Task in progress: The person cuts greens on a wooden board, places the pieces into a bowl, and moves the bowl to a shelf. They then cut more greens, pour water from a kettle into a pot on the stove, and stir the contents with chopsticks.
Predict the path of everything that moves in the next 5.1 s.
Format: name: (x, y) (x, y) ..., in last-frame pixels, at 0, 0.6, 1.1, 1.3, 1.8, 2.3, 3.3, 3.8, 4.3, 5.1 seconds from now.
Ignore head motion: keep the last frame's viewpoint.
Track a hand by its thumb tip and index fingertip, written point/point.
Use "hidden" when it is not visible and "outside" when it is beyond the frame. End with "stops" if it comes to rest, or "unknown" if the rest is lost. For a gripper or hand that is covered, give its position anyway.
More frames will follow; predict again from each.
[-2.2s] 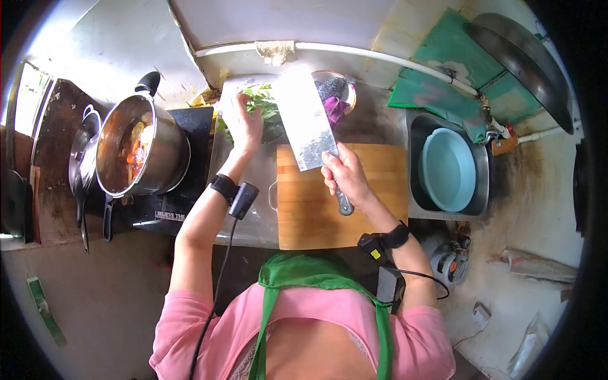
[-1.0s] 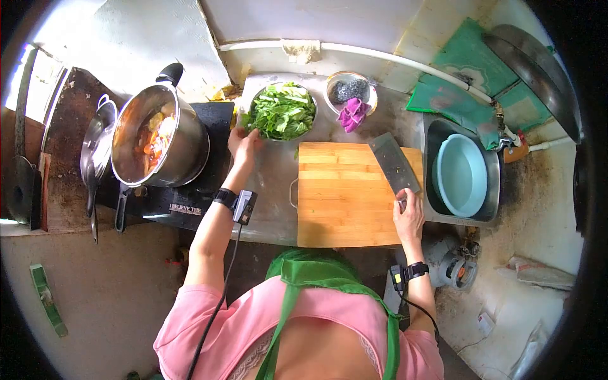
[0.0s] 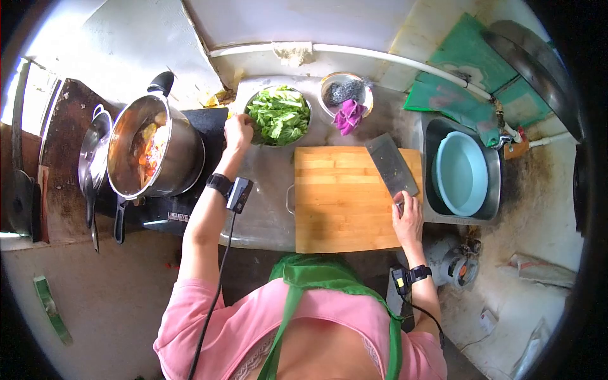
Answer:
left hand: (246, 122)/(247, 120) (259, 154)/(261, 156) (233, 146)/(232, 145) (234, 122)/(231, 120) (264, 155)/(263, 154) (277, 160)/(275, 158) (288, 159)/(289, 156) (264, 123)/(264, 117) (292, 139)/(323, 146) (251, 168)/(277, 159)
right hand: (396, 207)/(404, 193) (396, 209)/(404, 192) (397, 208)/(403, 191) (397, 208)/(404, 192) (397, 208)/(404, 192) (397, 208)/(405, 192) (397, 208)/(404, 192) (398, 207)/(406, 191) (402, 207)/(411, 195) (289, 114)/(288, 108)

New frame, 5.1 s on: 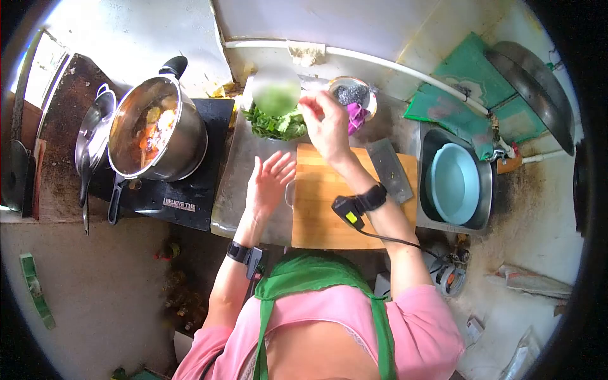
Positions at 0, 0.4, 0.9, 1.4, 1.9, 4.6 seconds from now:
metal bowl of chopped greens: (277, 114) (281, 113) (280, 117) (263, 233) outside hidden
left hand: (257, 158)/(281, 152) (276, 136)/(275, 138) (272, 140)/(258, 130) (259, 250)/(242, 240) (272, 364)/(260, 364) (393, 365)/(392, 363)
right hand: (302, 108)/(302, 102) (310, 105)/(308, 103) (345, 144)/(342, 141) (339, 187)/(334, 187) (267, 295)/(263, 297) outside/(439, 379)

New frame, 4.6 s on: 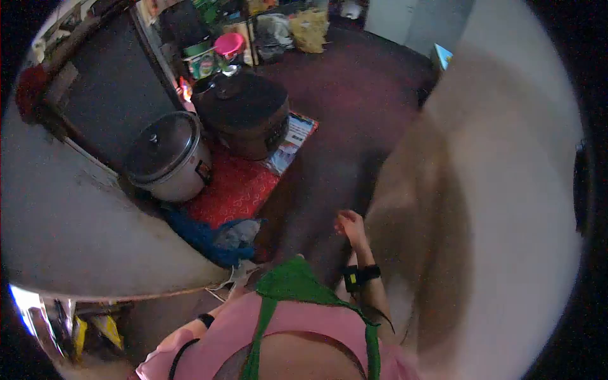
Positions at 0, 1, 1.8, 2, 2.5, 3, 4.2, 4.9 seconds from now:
steel electric kettle with black handle: (224, 78) (209, 77) (202, 44) (200, 28) (215, 117) (253, 372) (59, 321) hidden
left hand: (250, 293)/(249, 294) (317, 191)/(320, 194) (345, 161)/(348, 160) (346, 178)/(350, 178) (324, 267)/(322, 267) (338, 361)/(334, 359) (94, 361)/(95, 359) (33, 297)/(33, 297)
right hand: (338, 214)/(336, 213) (222, 85)/(216, 85) (200, 47)/(197, 47) (193, 23)/(194, 22) (192, 81)/(193, 78) (233, 337)/(227, 338) (75, 299)/(74, 294) (43, 289)/(42, 287)

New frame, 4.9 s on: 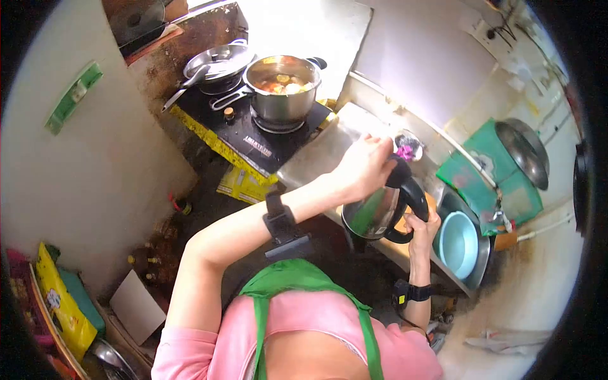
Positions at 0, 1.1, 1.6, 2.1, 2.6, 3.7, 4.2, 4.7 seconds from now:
steel electric kettle with black handle: (382, 202) (325, 74) (325, 71) (331, 72) (333, 72) (334, 70) (336, 75) (374, 133)
left hand: (392, 162)/(388, 152) (313, 20)/(312, 27) (305, 25)/(305, 30) (304, 21)/(303, 26) (301, 19)/(301, 24) (299, 17)/(300, 22) (332, 25)/(336, 31) (265, 21)/(262, 31)
right hand: (408, 214)/(411, 208) (341, 60)/(346, 61) (332, 51)/(341, 53) (331, 49)/(337, 50) (330, 49)/(336, 48) (331, 44)/(337, 42) (364, 72)/(365, 70) (399, 151)/(403, 148)

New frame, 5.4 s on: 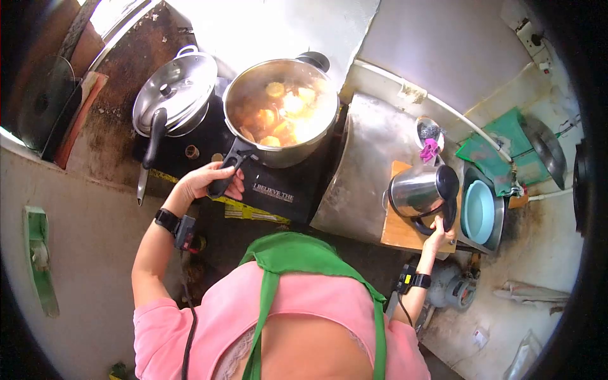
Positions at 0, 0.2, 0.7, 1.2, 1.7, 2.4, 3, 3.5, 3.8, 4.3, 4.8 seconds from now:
left hand: (232, 167)/(240, 176) (232, 168)/(239, 176) (236, 168)/(236, 173) (239, 171)/(237, 176) (242, 173)/(242, 177) (234, 162)/(245, 175) (243, 218)/(248, 224) (265, 232)/(267, 237) (278, 250)/(279, 254) (277, 247)/(278, 250) (281, 226)/(279, 226)
right hand: (437, 219)/(443, 218) (449, 232)/(470, 222) (365, 96)/(360, 103) (313, 49)/(319, 60) (308, 51)/(315, 61) (313, 42)/(325, 39) (430, 229)/(427, 226) (431, 224)/(446, 219) (432, 216)/(435, 218) (432, 215)/(435, 218) (433, 225)/(444, 224)

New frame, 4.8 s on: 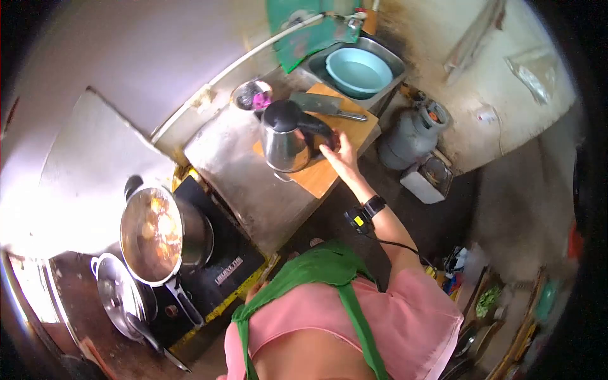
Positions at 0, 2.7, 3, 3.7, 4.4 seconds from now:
pair of wooden chopsticks: hidden hidden (512, 268) (397, 283) (136, 243)
right hand: (322, 146)/(330, 131) (520, 235)/(519, 233) (509, 259)/(507, 257) (417, 281)/(404, 286) (133, 242)/(133, 234)

